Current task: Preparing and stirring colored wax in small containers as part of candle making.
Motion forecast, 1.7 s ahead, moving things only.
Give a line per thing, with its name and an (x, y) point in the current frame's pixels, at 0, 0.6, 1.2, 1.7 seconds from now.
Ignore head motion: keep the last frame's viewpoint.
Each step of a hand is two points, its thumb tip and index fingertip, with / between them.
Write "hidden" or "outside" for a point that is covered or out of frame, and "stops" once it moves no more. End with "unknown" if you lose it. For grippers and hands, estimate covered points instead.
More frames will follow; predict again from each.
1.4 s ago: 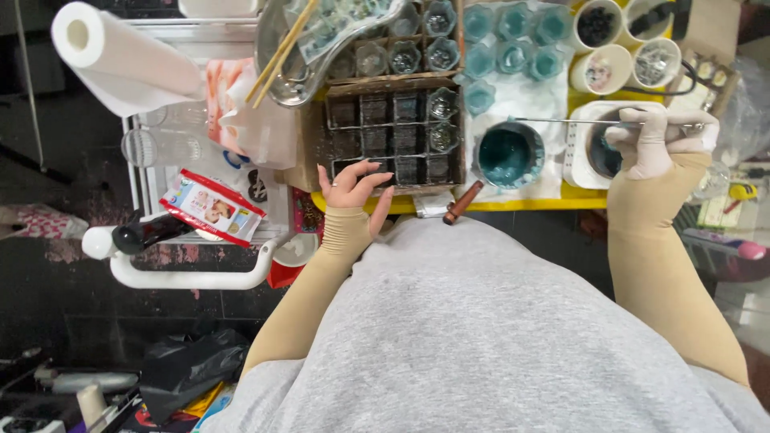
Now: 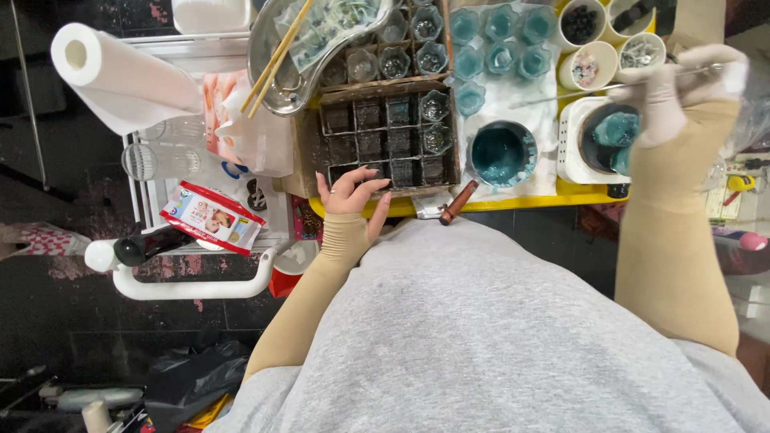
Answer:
thin metal stirring rod: (616, 87) (418, 98) (431, 101) (414, 101)
left hand: (387, 198)/(385, 186) (365, 209)/(363, 198) stops
right hand: (663, 79)/(679, 69) (419, 96)/(411, 100) (430, 103)/(424, 103) (413, 101)/(410, 102)

